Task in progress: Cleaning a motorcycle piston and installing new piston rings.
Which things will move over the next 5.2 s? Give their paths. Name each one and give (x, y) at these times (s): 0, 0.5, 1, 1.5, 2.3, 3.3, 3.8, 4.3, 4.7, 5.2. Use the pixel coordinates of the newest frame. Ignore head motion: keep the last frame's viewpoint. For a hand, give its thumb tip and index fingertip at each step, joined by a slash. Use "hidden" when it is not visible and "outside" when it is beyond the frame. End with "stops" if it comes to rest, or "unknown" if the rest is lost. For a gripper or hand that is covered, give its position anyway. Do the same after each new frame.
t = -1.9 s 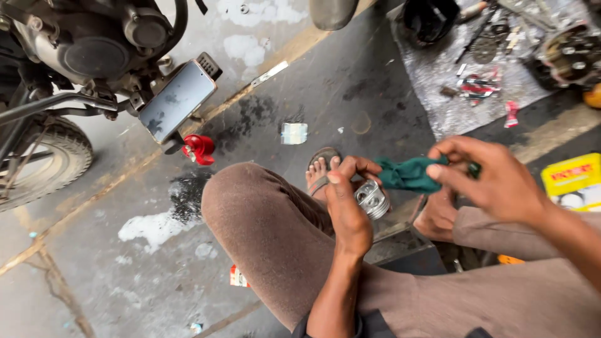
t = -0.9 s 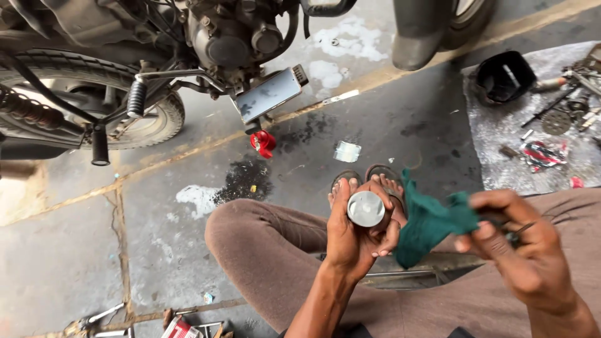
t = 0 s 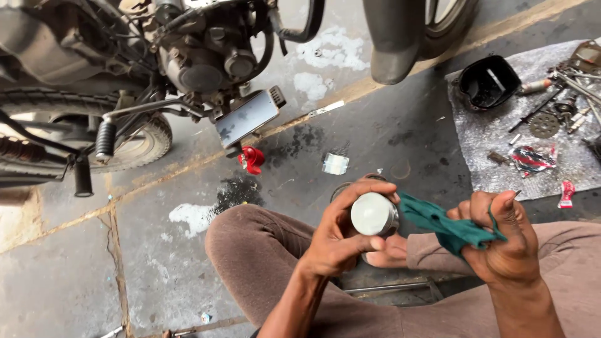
silver piston: (374, 214) (385, 198) (393, 178) (407, 175) (373, 178) (384, 191) (393, 180) (391, 209) (390, 202) (390, 193)
dark green rag: (449, 226) (472, 223) (449, 199) (477, 196) (407, 156) (403, 198) (408, 198) (411, 194) (395, 197) (444, 210)
small green-handled screwdriver: hidden hidden hidden hidden hidden (418, 186) (448, 211) stops
left hand: (386, 245)/(391, 189) (416, 222)/(389, 177) (383, 169)/(403, 167) (388, 165)/(417, 162) (371, 171)/(382, 163) (405, 183)/(395, 196) (401, 187)/(399, 169) (396, 212)/(402, 181) (396, 216)/(386, 167) (394, 205)/(395, 183)
right hand: (514, 191)/(497, 233) (560, 204)/(534, 221) (490, 218)/(489, 207) (523, 220)/(511, 219) (437, 158)/(430, 155) (416, 188)/(419, 188) (415, 168)/(411, 166) (394, 211)/(403, 204) (392, 173)/(402, 177) (471, 176)/(456, 187)

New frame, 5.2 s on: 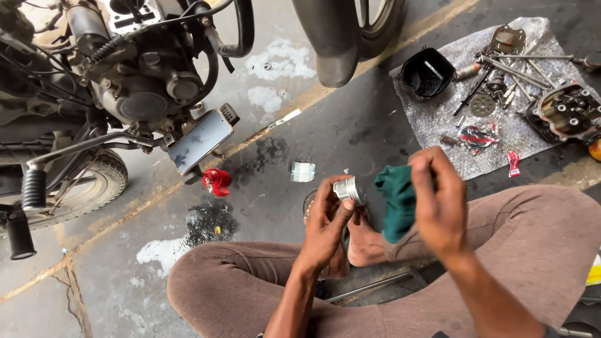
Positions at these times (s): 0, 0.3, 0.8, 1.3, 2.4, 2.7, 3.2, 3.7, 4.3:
silver piston: (348, 192) (336, 203) (360, 218) (357, 210) (374, 184) (350, 172) (363, 165) (352, 163) (358, 177)
dark green rag: (397, 199) (348, 223) (378, 243) (371, 211) (386, 184) (395, 217) (410, 166) (374, 202) (376, 208)
left hand: (353, 203)/(352, 181) (335, 207)/(345, 188) (369, 224)/(356, 201) (361, 215)/(356, 200) (382, 189)/(370, 185) (357, 185)/(339, 155) (333, 152)/(358, 182) (355, 167)/(343, 143) (363, 184)/(351, 160)
right hand: (414, 162)/(404, 175) (346, 210)/(346, 183) (377, 199)/(363, 198) (379, 206)/(368, 196) (394, 177)/(384, 172) (351, 159)/(343, 170) (419, 141)/(407, 105) (359, 140)/(335, 141) (359, 145)/(334, 157)

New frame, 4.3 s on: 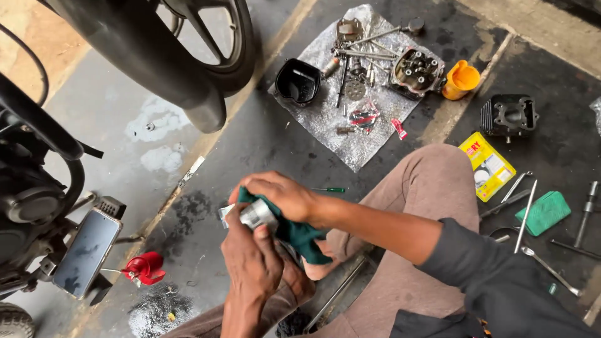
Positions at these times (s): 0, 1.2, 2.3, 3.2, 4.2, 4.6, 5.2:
silver piston: (258, 216) (264, 196) (252, 214) (250, 217) hidden hidden hidden
dark green rag: (296, 230) (321, 186) stops
red and silver piston ring packet: (364, 117) (369, 100) (277, 194) (259, 201) (255, 209) (258, 216) (233, 286)
left hand: (263, 223)/(247, 201) (286, 198)/(271, 186) (267, 200)/(269, 190) (261, 196)/(262, 191) (264, 201)/(266, 194) (268, 208)/(270, 197) (228, 271)/(223, 269)
right hand: (248, 183)/(232, 205) (378, 92)/(374, 93) (297, 188)/(293, 181) (280, 198)/(278, 187) (287, 197)/(279, 188) (292, 201)/(288, 192) (404, 180)/(396, 167)

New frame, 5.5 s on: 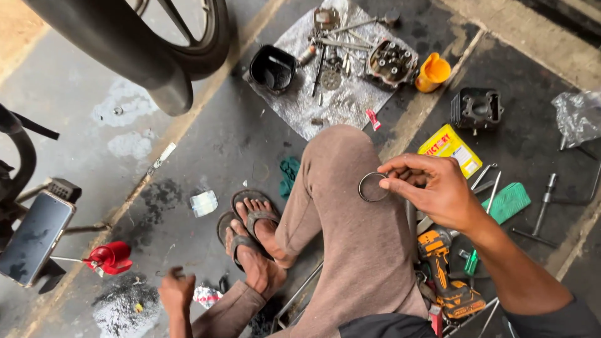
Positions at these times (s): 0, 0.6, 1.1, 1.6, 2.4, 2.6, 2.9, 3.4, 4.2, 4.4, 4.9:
silver piston: hidden (336, 232) (354, 216) (360, 216) (378, 241) (379, 243) (379, 243) (375, 245) (374, 257) (373, 260) (378, 261)
bunch of dark piston rings: (374, 187) (377, 201) (390, 194) (399, 196) (420, 196) stops
thin steel piston ring: hidden hidden hidden hidden (419, 227) (420, 227) (422, 227) (420, 230) (415, 242) (420, 248) (412, 241)
thin steel piston ring: hidden hidden hidden hidden (427, 226) (427, 227) (427, 227) (422, 230) (415, 261) stops
left hand: (191, 275)/(180, 269) (357, 214)/(350, 205) (372, 202)/(370, 199) (382, 203)/(381, 200) (412, 240)/(418, 235) (414, 239)/(415, 234) (412, 235)/(413, 236) (404, 234)/(405, 238) (403, 253)/(400, 244) (407, 260)/(409, 257) (410, 258)/(408, 252)
right hand: (385, 186)/(383, 173) (388, 190)/(386, 179) (397, 185)/(397, 174) (409, 192)/(411, 185) (427, 216)/(428, 209) (427, 215)/(431, 207) (430, 217)/(436, 209) (429, 219)/(433, 213) (424, 236)/(422, 228) (423, 236)/(421, 229) (427, 235)/(427, 228)

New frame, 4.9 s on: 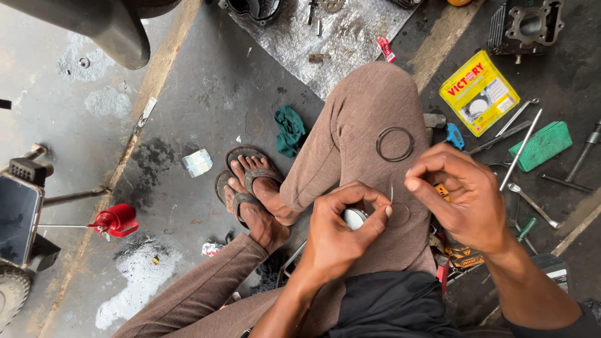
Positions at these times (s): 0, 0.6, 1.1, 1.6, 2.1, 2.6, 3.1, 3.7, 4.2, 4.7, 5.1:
thin steel piston ring: (392, 194) (380, 186) (374, 187) stops
right hand: (412, 183)/(412, 176) (398, 204)/(396, 200) (396, 203)/(395, 194) stops

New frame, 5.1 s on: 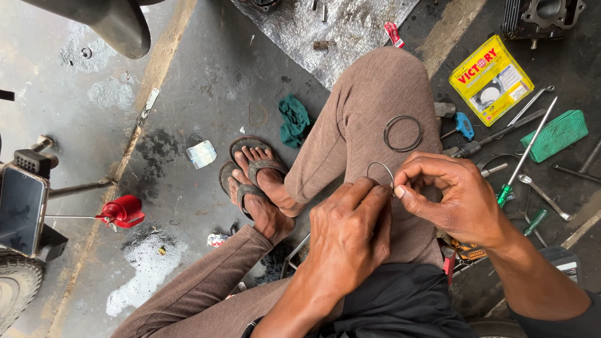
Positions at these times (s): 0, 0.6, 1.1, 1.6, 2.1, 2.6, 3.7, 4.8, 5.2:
left hand: (389, 210)/(387, 195) (391, 208)/(387, 198) (393, 200)/(388, 190) (394, 205)/(387, 192) (391, 200)/(385, 192) (389, 198)/(383, 181) (390, 204)/(386, 175) (384, 197)/(380, 175) (382, 198)/(377, 175)

